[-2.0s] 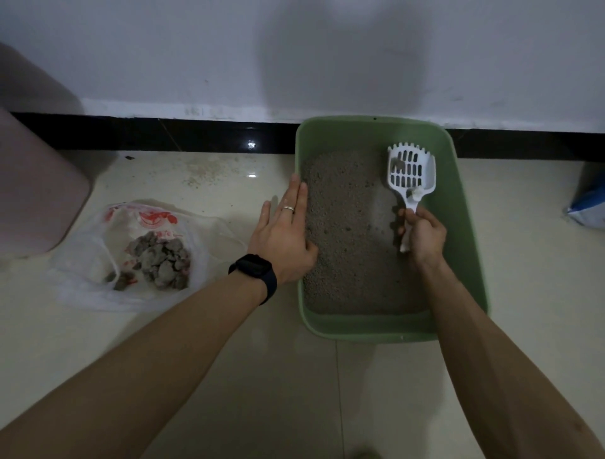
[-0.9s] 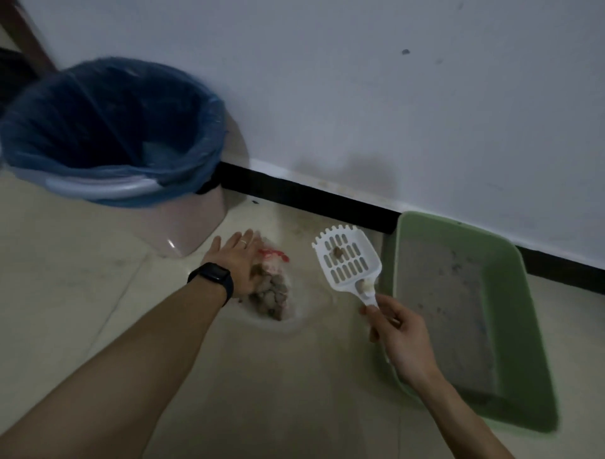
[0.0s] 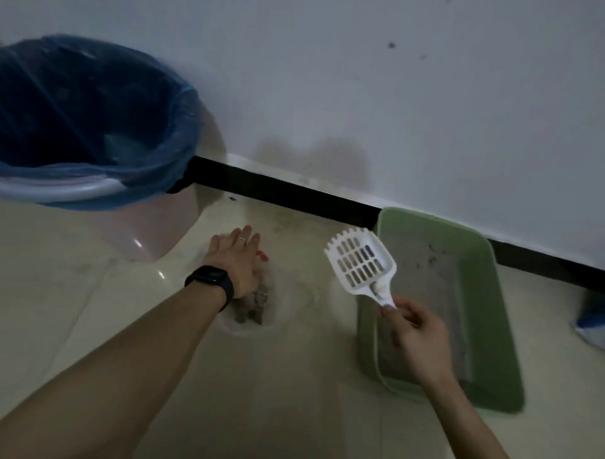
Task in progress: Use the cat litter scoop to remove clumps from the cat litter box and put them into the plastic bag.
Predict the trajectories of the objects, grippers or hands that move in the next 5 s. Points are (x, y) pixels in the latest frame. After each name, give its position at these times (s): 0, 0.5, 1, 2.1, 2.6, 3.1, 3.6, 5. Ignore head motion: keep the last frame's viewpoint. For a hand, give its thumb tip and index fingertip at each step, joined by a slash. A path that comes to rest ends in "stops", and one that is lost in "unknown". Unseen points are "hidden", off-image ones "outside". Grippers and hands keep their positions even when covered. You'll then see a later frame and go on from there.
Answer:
white slotted litter scoop: (366, 274) (439, 334) (432, 312) (326, 272) (309, 279) (436, 336) (413, 318) (450, 295)
left hand: (259, 268)/(257, 228) (382, 290)/(377, 255) (381, 291)/(375, 255) (229, 287)/(228, 237) (243, 275)/(248, 232) (389, 302)/(387, 261) (385, 307)/(385, 267) (364, 295)/(366, 258)
right hand: (386, 307)/(383, 303) (458, 355)/(454, 365) (447, 343)/(441, 338) (349, 299)/(341, 298) (332, 300)/(327, 293) (456, 356)/(449, 361) (427, 335)/(419, 335) (465, 331)/(460, 322)

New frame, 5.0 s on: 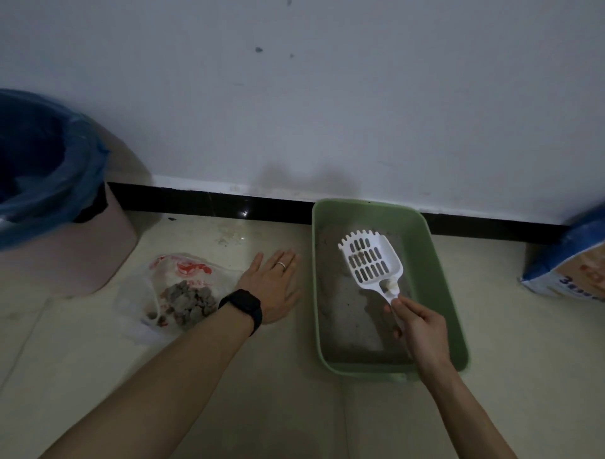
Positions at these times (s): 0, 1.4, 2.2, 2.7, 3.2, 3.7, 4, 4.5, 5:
white slotted litter scoop: (376, 271) (281, 272) (400, 240) (398, 244) (361, 310) (370, 295) (414, 288) (434, 341) (363, 331)
left hand: (299, 286)/(298, 251) (188, 285)/(182, 243) (320, 291)/(315, 248) (319, 293)/(315, 249) (322, 290)/(315, 249) (323, 291)/(316, 250) (323, 290)/(316, 250) (323, 294)/(318, 253) (322, 288)/(317, 250)
right hand: (393, 301)/(390, 294) (304, 295)/(299, 294) (412, 252)/(415, 254) (409, 257)/(412, 256) (388, 324)/(365, 309) (387, 312)/(379, 301) (432, 294)/(441, 296) (467, 340)/(468, 347) (387, 338)/(377, 341)

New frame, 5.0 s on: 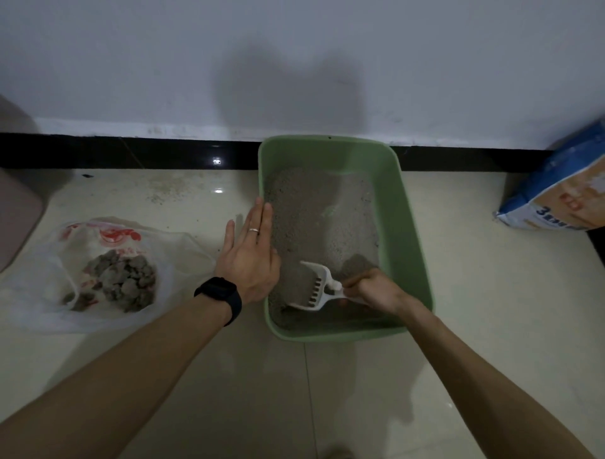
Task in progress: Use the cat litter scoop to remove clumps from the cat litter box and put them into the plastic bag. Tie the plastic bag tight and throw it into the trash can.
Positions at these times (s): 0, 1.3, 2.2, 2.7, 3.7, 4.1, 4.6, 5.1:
white slotted litter scoop: (323, 289) (352, 213) (308, 250) outside outside outside outside outside
translucent plastic bag with red print: (106, 275) (106, 275) (106, 275) (106, 275) (106, 275) (106, 275) (106, 275) (98, 289)
left hand: (273, 246)/(263, 203) (271, 248)/(262, 202) (278, 278)/(279, 229) (78, 272)/(55, 217) (60, 291)/(42, 247) (57, 298)/(35, 252) (73, 293)/(46, 248) (42, 277)/(44, 269)
right hand: (349, 294)/(338, 298) (363, 242)/(359, 233) (355, 260)/(342, 259) (225, 238)/(216, 232) (114, 203)/(110, 205) (105, 196)/(105, 190) (134, 199)/(147, 186) (156, 266)/(168, 271)

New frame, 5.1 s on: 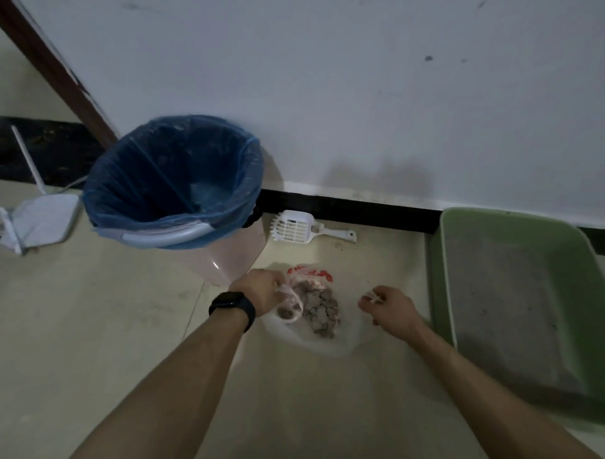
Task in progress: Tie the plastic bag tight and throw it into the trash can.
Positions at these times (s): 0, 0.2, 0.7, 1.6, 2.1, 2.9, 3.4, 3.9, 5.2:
translucent plastic bag with red print: (318, 309) (315, 312) (307, 311) (301, 298) (325, 312) (341, 305) (329, 306) (329, 302) (332, 313)
left hand: (287, 291)/(283, 286) (289, 272)/(287, 281) (268, 294)/(287, 297) (294, 241)/(317, 239) (331, 224)/(349, 220) (349, 248)/(346, 265) (331, 258)/(331, 267) (329, 238)/(334, 264) (246, 283)/(241, 283)
right hand: (360, 300)/(366, 306) (368, 283)/(370, 291) (350, 236)/(350, 245) (337, 241)/(322, 274) (305, 245)/(318, 269) (352, 231)/(347, 244) (336, 277)/(337, 274) (338, 252)/(339, 256) (413, 283)/(410, 304)

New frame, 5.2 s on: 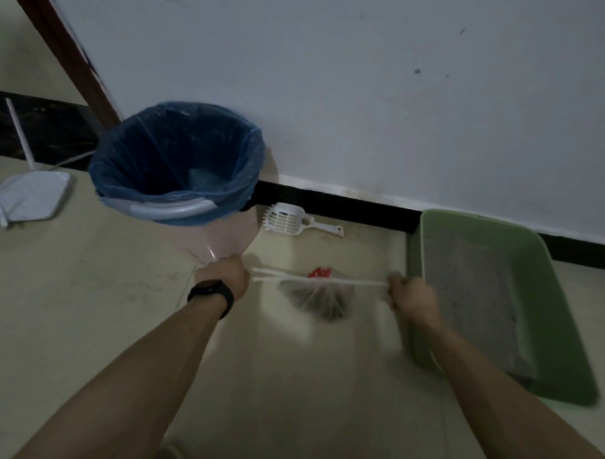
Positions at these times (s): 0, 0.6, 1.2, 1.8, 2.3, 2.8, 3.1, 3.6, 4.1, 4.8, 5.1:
translucent plastic bag with red print: (320, 295) (320, 290) (320, 292) (320, 268) (321, 291) (306, 294) (306, 298) (307, 291) (303, 291) (307, 291) (312, 230)
left hand: (240, 264)/(235, 265) (316, 263)/(314, 267) (315, 259)/(314, 271) (316, 250)/(316, 255) (330, 265)/(325, 269) (320, 276)/(315, 283) (312, 271)/(316, 278) (308, 252)/(312, 262) (294, 256)/(286, 260) (306, 267)/(306, 263) (307, 193)/(304, 189)
right hand: (394, 272)/(390, 291) (340, 276)/(344, 264) (339, 284)/(334, 290) (332, 244)/(323, 249) (332, 255)/(327, 267) (323, 267)/(318, 274) (316, 277)/(320, 271) (313, 258)/(319, 259) (335, 272)/(340, 281) (305, 301)/(314, 262) (320, 222)/(319, 212)

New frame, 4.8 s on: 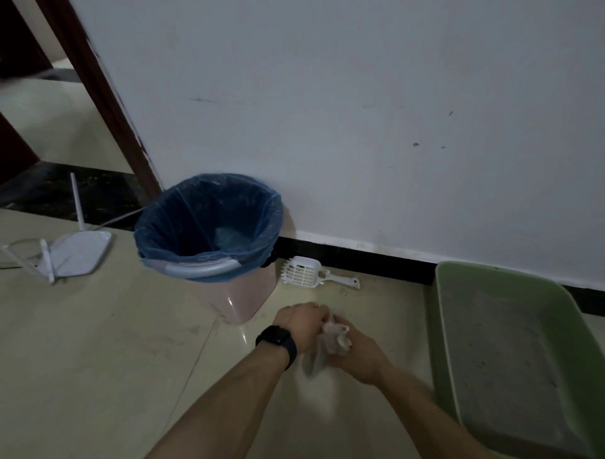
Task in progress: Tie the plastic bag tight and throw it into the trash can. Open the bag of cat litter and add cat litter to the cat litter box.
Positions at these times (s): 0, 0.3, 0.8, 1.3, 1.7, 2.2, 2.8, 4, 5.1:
translucent plastic bag with red print: (324, 346) (327, 285) (213, 178) (214, 229) (215, 237) (215, 237) (215, 237) hidden hidden
left hand: (322, 322)/(323, 318) (322, 252)/(319, 248) (186, 133)/(178, 131) (192, 207)/(187, 205) (268, 212)/(263, 201) (353, 222)/(348, 198) unknown
right hand: (323, 358)/(331, 316) (334, 278)/(333, 269) (242, 219)/(256, 190) (237, 245)/(244, 221) (288, 244)/(286, 222) (516, 238)/(498, 229) unknown

